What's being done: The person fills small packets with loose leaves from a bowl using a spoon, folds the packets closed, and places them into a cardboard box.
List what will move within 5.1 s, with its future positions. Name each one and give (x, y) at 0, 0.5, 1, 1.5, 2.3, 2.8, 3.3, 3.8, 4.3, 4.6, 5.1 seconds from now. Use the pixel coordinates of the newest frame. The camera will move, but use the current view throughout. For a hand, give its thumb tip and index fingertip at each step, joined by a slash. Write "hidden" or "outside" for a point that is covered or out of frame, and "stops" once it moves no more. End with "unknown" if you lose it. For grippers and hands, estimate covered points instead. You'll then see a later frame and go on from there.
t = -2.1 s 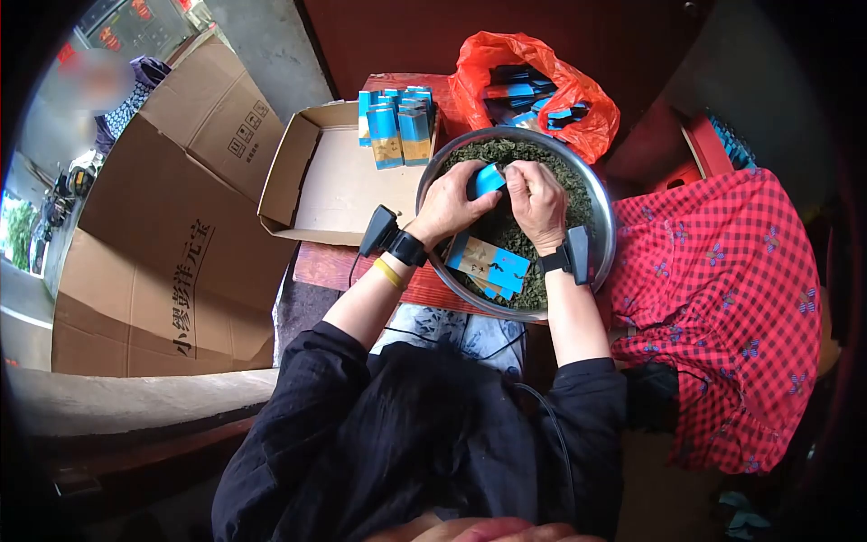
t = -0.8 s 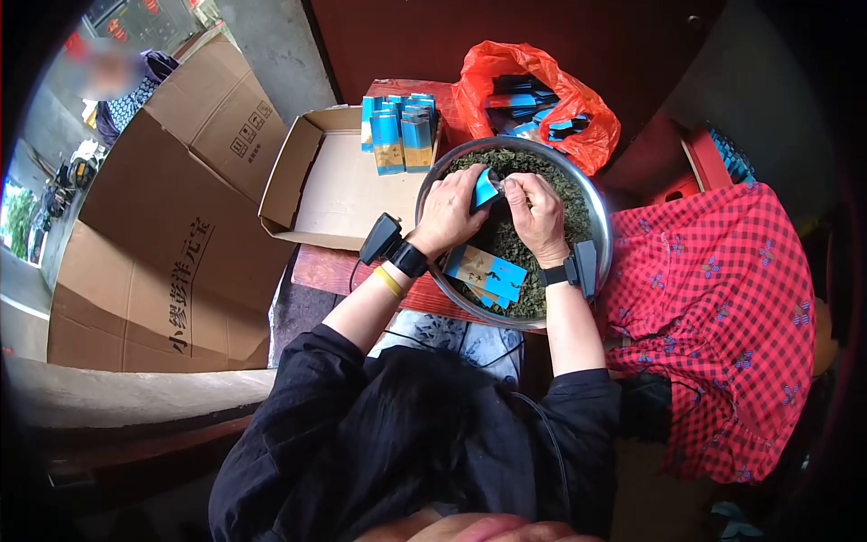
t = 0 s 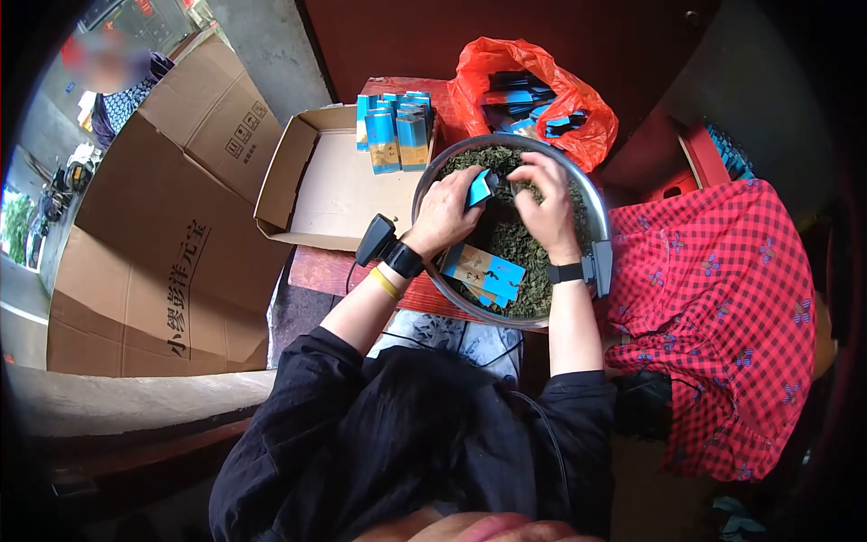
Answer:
blue and gold tea packet: (478, 190) (492, 189) (502, 197) (497, 194) (426, 137) (360, 128) stops
blue and gold tea packet: (484, 270) (484, 270) (484, 270) (484, 270) (484, 270) (484, 270) (484, 270) (493, 259) (489, 170) (488, 172) (493, 207)
left hand: (481, 202)/(480, 169) (492, 207)/(491, 189) (498, 208)/(494, 196) (490, 196)/(481, 204) (414, 127)/(413, 131) (354, 121)/(353, 123) (422, 124)/(429, 121) (488, 208)/(491, 199) (488, 177)/(501, 167) (487, 173)/(486, 140) (480, 217)/(504, 187)
right hand: (524, 188)/(517, 177) (505, 193)/(517, 184) (499, 204)/(505, 196) (515, 181)/(524, 162) (521, 183)/(517, 174) (506, 192)/(503, 174) (501, 209)/(498, 205) (495, 257)/(494, 246) (513, 170)/(508, 169) (490, 192)/(487, 184) (532, 173)/(510, 163)

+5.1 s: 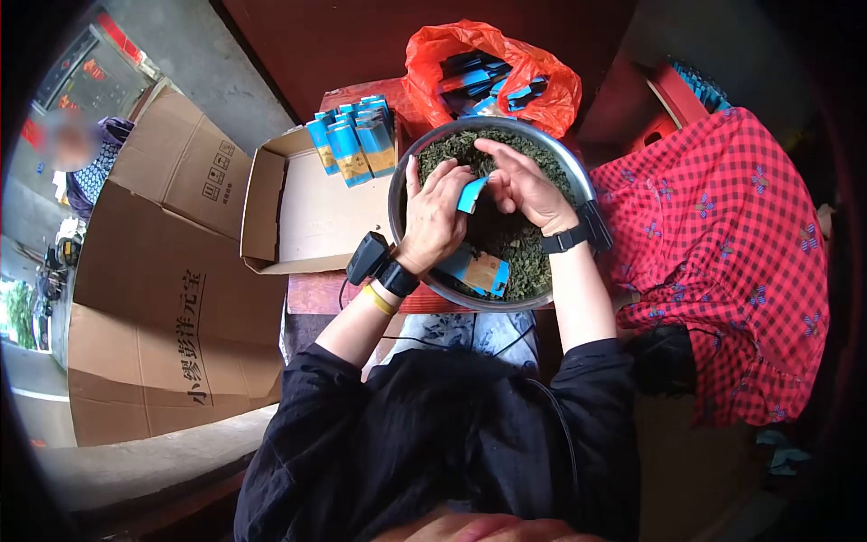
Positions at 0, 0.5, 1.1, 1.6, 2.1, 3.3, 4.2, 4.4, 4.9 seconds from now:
clear plastic spoon: hidden hidden hidden hidden (495, 178) (509, 163) hidden hidden hidden
blue and gold tea packet: (469, 195) (462, 184) (469, 197) (472, 204) (458, 190) (458, 188) stops
left hand: (457, 209)/(474, 173) (456, 197)/(461, 152) (470, 212)/(478, 161) (483, 223)/(482, 182) (477, 199)/(455, 172) (479, 201)/(451, 169) (474, 197)/(448, 162) (472, 194)/(446, 162) (475, 195)/(454, 162)
right hand: (498, 152)/(475, 146) (478, 176)/(459, 155) (477, 188)/(457, 165) (479, 196)/(464, 174) (512, 182)/(520, 180) (529, 143)/(519, 152) (481, 169)/(480, 164) (519, 149)/(517, 147) (511, 154)/(506, 162)

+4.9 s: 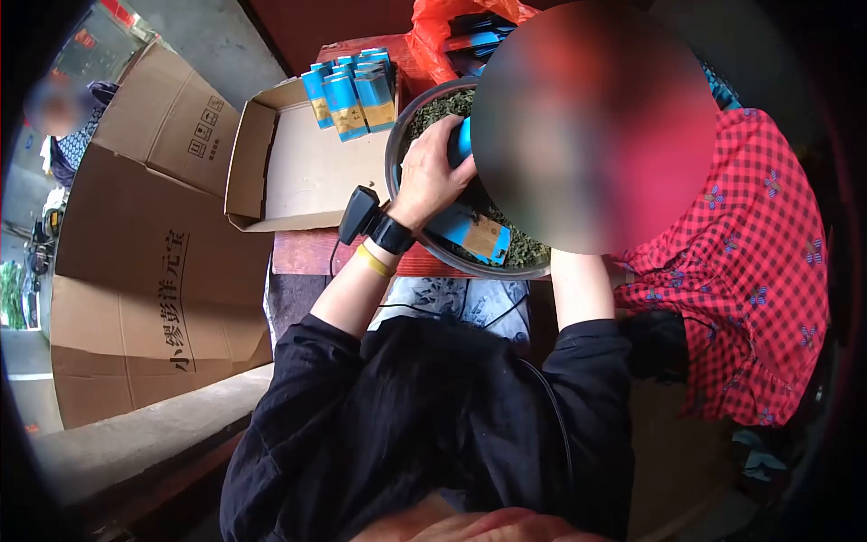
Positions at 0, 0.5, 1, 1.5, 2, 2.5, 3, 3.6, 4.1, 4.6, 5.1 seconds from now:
clear plastic spoon: hidden (486, 128) (507, 125) (523, 121) (482, 129) (481, 130) (495, 129) (489, 135) hidden hidden hidden
blue and gold tea packet: (461, 141) (462, 141) (460, 142) (462, 141) (464, 141) (467, 140) (467, 140) (445, 141) (467, 141) (480, 138) (451, 136)
left hand: (480, 155)/(460, 120) (479, 158)/(458, 120) (478, 154)/(457, 120) (476, 156)/(456, 121) (476, 158)/(454, 116) (477, 160)/(461, 120) (478, 160)/(460, 119) (474, 153)/(453, 114) (480, 163)/(473, 127) (481, 162)/(478, 131) (449, 133)/(449, 125)
right hand: (519, 118)/(512, 126) (503, 122)/(502, 120) (524, 113)/(526, 110) (543, 105)/(533, 113) (488, 128)/(488, 127) (492, 125)/(492, 128) (523, 111)/(511, 115) (509, 141)/(494, 122) (483, 143)/(489, 134) (492, 149)/(498, 135) (473, 151)/(467, 129)

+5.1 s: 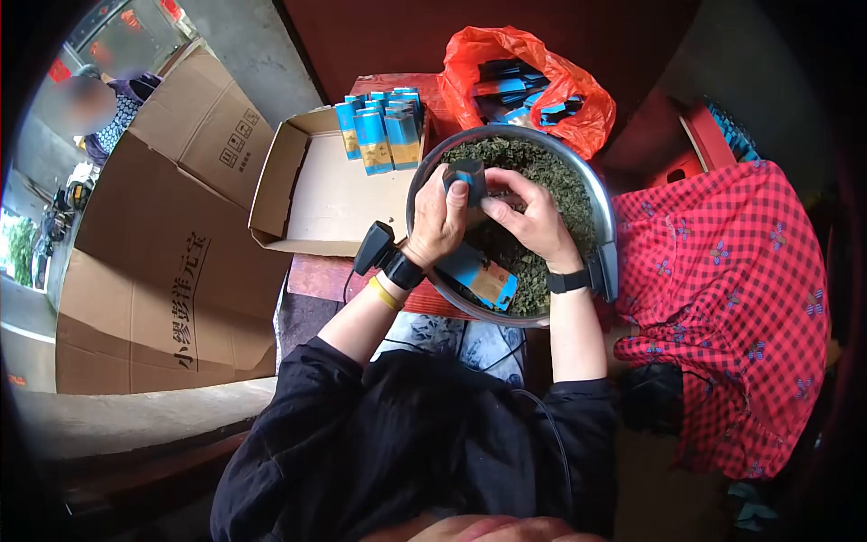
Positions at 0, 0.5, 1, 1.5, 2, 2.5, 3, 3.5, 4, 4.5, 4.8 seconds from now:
blue and gold tea packet: (465, 187) (477, 171) (343, 140) (350, 115) (348, 135) stops
blue and gold tea packet: (481, 276) (481, 276) (481, 276) (481, 276) (488, 240) (488, 198) (489, 208) (499, 209) (486, 193) (476, 182) (477, 185)
left hand: (465, 182)/(467, 173) (465, 176)/(458, 168) (331, 133)/(330, 135) (356, 112)/(341, 94) (491, 187)/(485, 167) (488, 208)/(502, 188) (486, 212)/(496, 183) (513, 238)/(510, 182) (503, 212)/(485, 175) (486, 200)/(468, 169) (484, 202)/(468, 162)
right hand: (486, 201)/(483, 179) (498, 186)/(496, 167) (498, 188)/(495, 173) (471, 241)/(479, 236) (496, 219)/(501, 215) (512, 172)/(510, 196) (505, 204)/(495, 196) (510, 200)/(506, 184) (534, 187)/(539, 179) (536, 192)/(539, 192) (525, 177)/(524, 172)

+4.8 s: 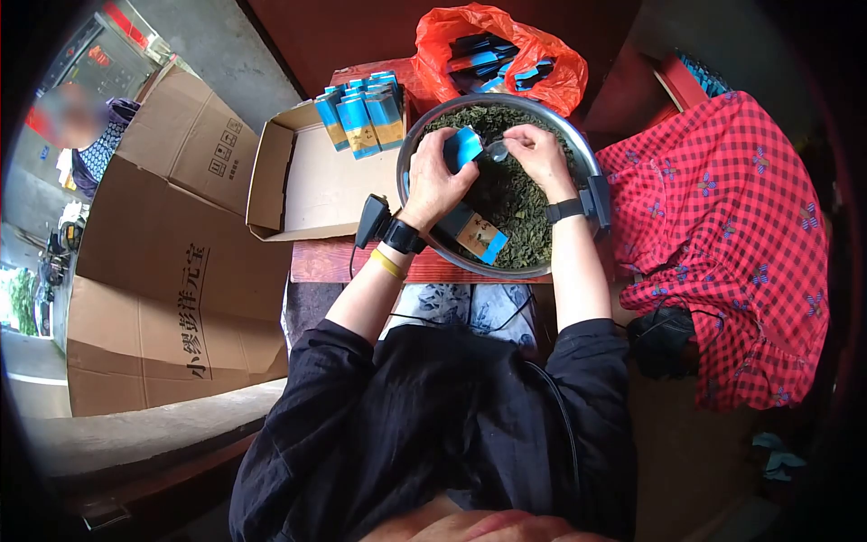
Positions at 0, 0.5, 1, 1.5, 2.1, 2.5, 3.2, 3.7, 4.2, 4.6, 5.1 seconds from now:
clear plastic spoon: (500, 149) (497, 157) (498, 150) (511, 134) (513, 120) (519, 134) (525, 153) (519, 142) (488, 135) (517, 130) (514, 132)
left hand: (471, 163)/(450, 128) (473, 166)/(452, 134) (476, 166)/(453, 134) stops
right hand: (507, 137)/(506, 133) (510, 139)/(509, 142) (507, 133)/(502, 140) (523, 116)/(516, 124) (536, 112)/(537, 107) (535, 133)/(538, 130) (537, 135)/(542, 137) (535, 126)/(527, 132) (500, 125)/(501, 123) (533, 116)/(535, 118) (539, 115)/(532, 119)

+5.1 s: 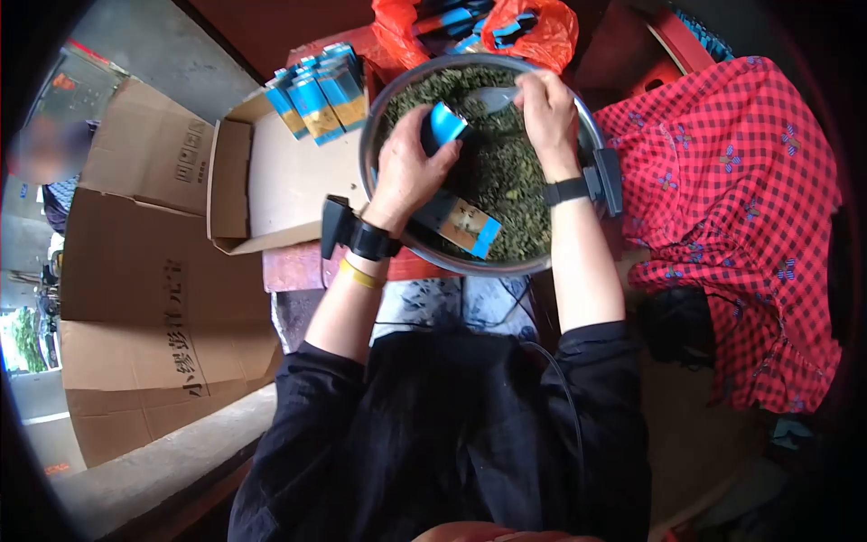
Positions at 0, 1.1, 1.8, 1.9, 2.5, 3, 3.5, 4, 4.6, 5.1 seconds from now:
clear plastic spoon: (497, 98) (478, 112) (454, 103) (441, 110) (487, 97) hidden hidden hidden hidden (484, 104)
blue and gold tea packet: (442, 127) (435, 133) (439, 123) (435, 123) (437, 129) (424, 126) (446, 114) (271, 99) (271, 105) (267, 110)
left hand: (453, 145)/(429, 110) (442, 139)/(429, 108) (442, 147)/(421, 109) (443, 146)/(421, 109) (446, 136)/(433, 106) (439, 129)/(417, 107) (436, 122)/(428, 114) (254, 97)/(254, 95) (264, 107)/(264, 104) (252, 110)/(243, 108)
right hand: (526, 74)/(518, 80) (480, 81)/(486, 78) (462, 81)/(458, 83) (437, 99)/(436, 94) (508, 62)/(505, 63) (441, 119)/(435, 105) (449, 95)/(464, 98) (452, 93)/(444, 84) (446, 103)/(438, 102) (431, 197)/(431, 167)

